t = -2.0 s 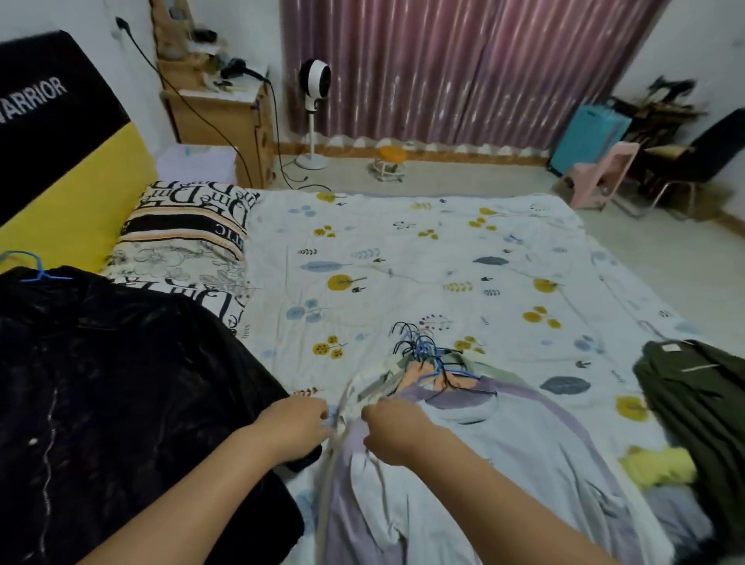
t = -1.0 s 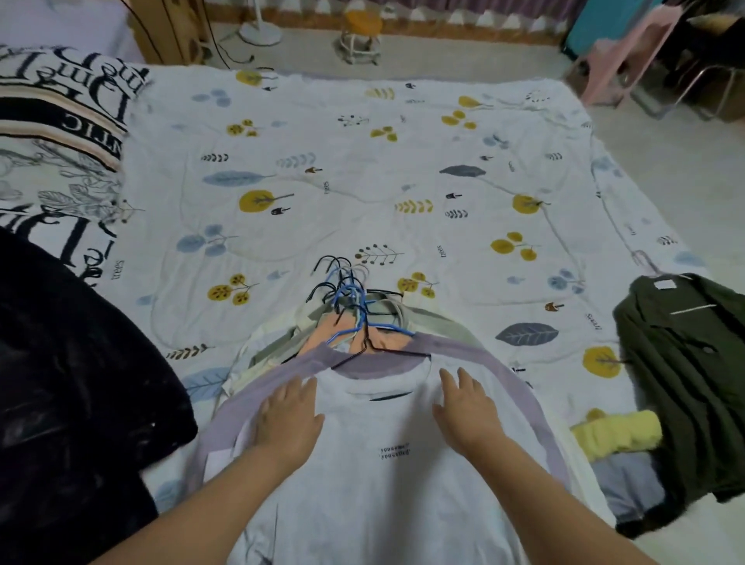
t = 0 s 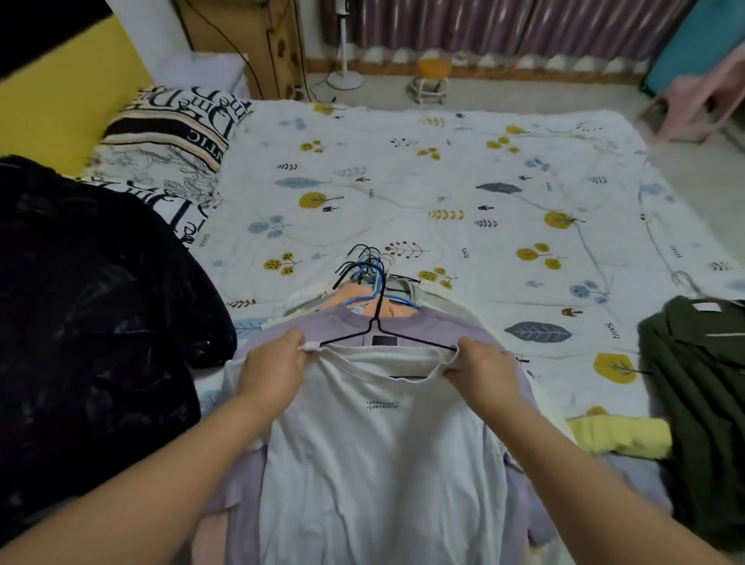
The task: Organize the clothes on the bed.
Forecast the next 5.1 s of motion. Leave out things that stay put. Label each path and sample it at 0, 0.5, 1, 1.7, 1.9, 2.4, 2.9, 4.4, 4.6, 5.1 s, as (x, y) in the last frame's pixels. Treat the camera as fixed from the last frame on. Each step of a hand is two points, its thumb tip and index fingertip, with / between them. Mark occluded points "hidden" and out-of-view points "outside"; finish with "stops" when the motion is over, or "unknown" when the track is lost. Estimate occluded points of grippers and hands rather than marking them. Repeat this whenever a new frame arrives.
white T-shirt on black hanger: (378, 472) hidden hidden hidden hidden outside outside (528, 239) stops
left hand: (299, 342)/(298, 346) (154, 507)/(218, 446) unknown
right hand: (449, 361)/(461, 356) outside unknown

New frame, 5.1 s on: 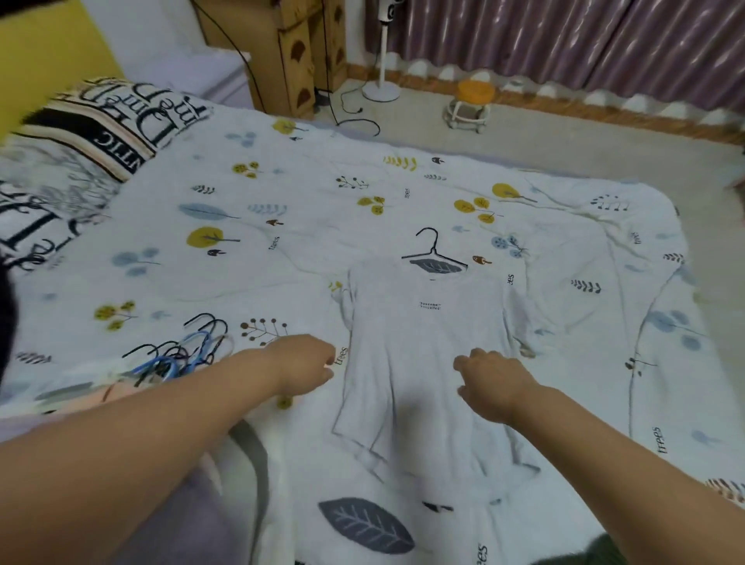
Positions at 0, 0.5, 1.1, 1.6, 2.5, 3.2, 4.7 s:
purple sweatshirt on blue hanger: (175, 530) (175, 530) (175, 530) (36, 563) hidden hidden hidden
left hand: (333, 362)/(330, 354) (71, 465)/(89, 451) outside/(16, 424) (35, 429)/(42, 413) unknown
right hand: (457, 380)/(455, 362) (289, 501)/(301, 461) (156, 488)/(193, 436) (169, 484)/(185, 466) unknown

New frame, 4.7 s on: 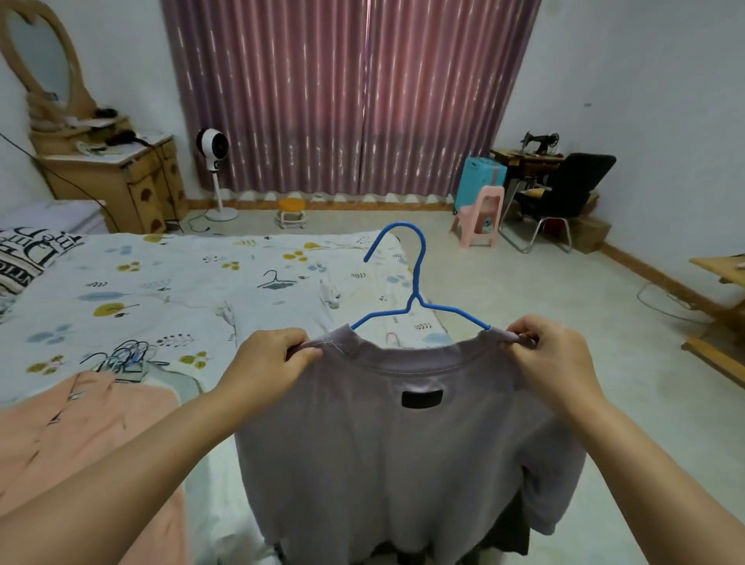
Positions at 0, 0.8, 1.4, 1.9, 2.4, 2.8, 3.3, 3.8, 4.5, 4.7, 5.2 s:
purple sweatshirt on blue hanger: (402, 460) (290, 370) (278, 374) (289, 409) (242, 393) stops
peach blazer on light hanger: (82, 448) (82, 448) (82, 448) (82, 448) (82, 448) (82, 448) (82, 448) (82, 448) (52, 450) (56, 454) outside
left hand: (315, 341)/(294, 362) (250, 341)/(223, 355) (236, 347)/(229, 353) (256, 391)/(251, 389) (257, 400)/(253, 401) (221, 372)/(219, 375) (119, 363)/(119, 366) (39, 397)/(43, 393) (24, 399)/(22, 403) (15, 422)/(23, 418) outside
right hand: (507, 339)/(501, 341) (375, 336)/(373, 335) (327, 343)/(331, 346) (328, 373)/(329, 374) (303, 389)/(305, 392) (280, 369)/(280, 374) (189, 356)/(189, 358) (129, 384)/(134, 381) (121, 384)/(121, 385) (117, 402)/(118, 400) (67, 386)/(73, 384)

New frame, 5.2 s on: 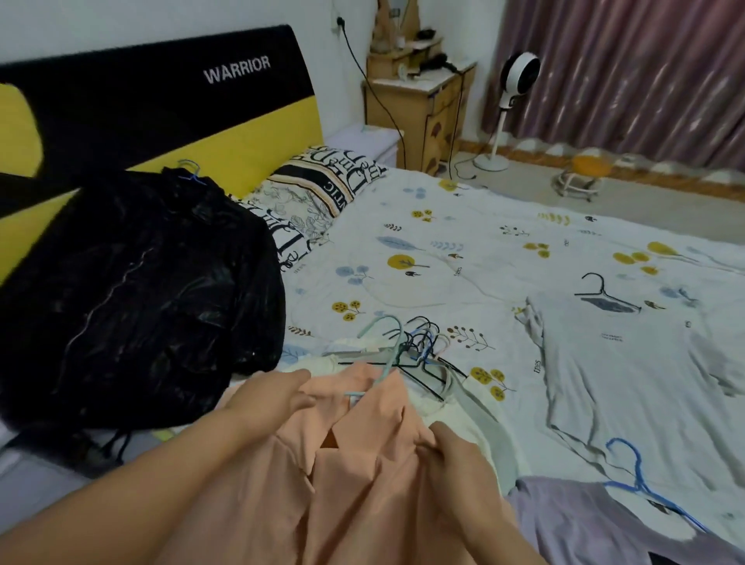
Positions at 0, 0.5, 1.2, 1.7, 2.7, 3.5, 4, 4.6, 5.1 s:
peach blazer on light hanger: (338, 495) outside outside outside (337, 79) (337, 224) (340, 240) stops
left hand: (318, 391)/(297, 397) (89, 283)/(6, 319) outside outside outside (270, 178)/(262, 188) (283, 197)/(286, 191) (309, 231)/(314, 235) (339, 300)/(343, 306)
right hand: (418, 440)/(433, 455) (386, 357)/(381, 374) outside outside (314, 51)/(343, 28) (302, 257)/(320, 244) (314, 257)/(320, 243) (318, 249)/(326, 250) (359, 307)/(371, 310)

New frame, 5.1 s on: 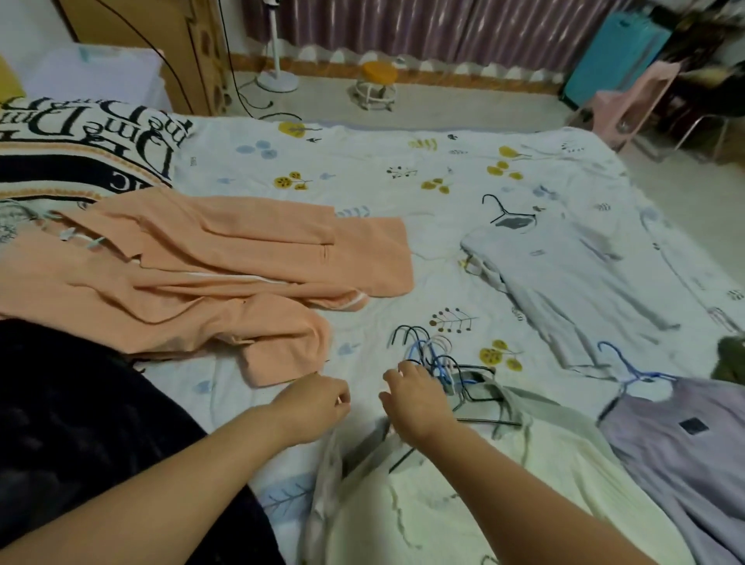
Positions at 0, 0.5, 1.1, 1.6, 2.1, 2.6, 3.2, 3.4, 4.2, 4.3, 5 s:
cream lace-up knit top on black hanger: (489, 513) (489, 513) outside outside hidden hidden hidden hidden outside outside outside
left hand: (349, 397)/(348, 396) (409, 452)/(389, 433) (416, 457)/(407, 474) outside unknown
right hand: (381, 387)/(386, 374) (504, 431)/(504, 401) (547, 436)/(558, 447) outside unknown

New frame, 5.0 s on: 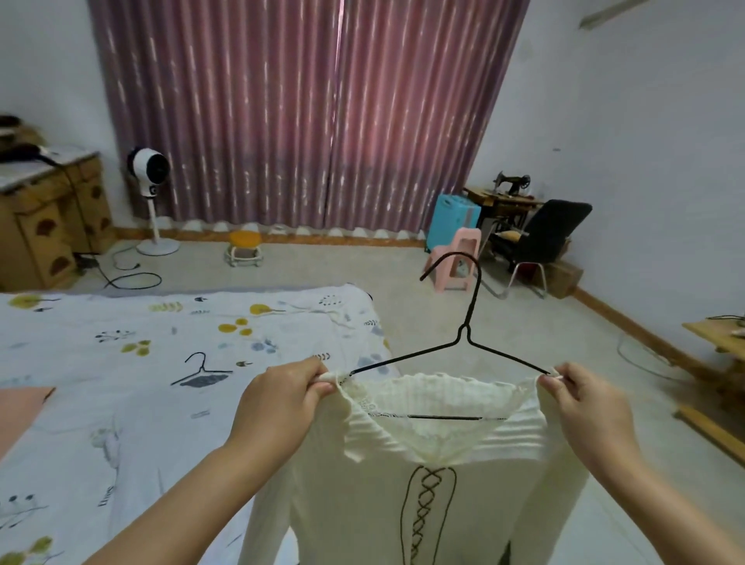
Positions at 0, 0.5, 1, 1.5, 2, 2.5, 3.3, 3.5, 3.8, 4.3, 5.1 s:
cream lace-up knit top on black hanger: (425, 501) (381, 417) (354, 400) (346, 427) (346, 427) (346, 427) (346, 427) (346, 427) (346, 427) (346, 427) hidden
left hand: (329, 370)/(327, 377) (320, 305)/(313, 313) (303, 314)/(294, 319) (319, 375)/(316, 376) (333, 368)/(328, 370) (298, 402)/(287, 391) outside unknown
right hand: (545, 375)/(551, 392) (446, 306)/(448, 315) (392, 310)/(394, 314) (377, 371)/(375, 362) (385, 362)/(382, 359) (347, 394)/(342, 384) outside outside outside outside outside

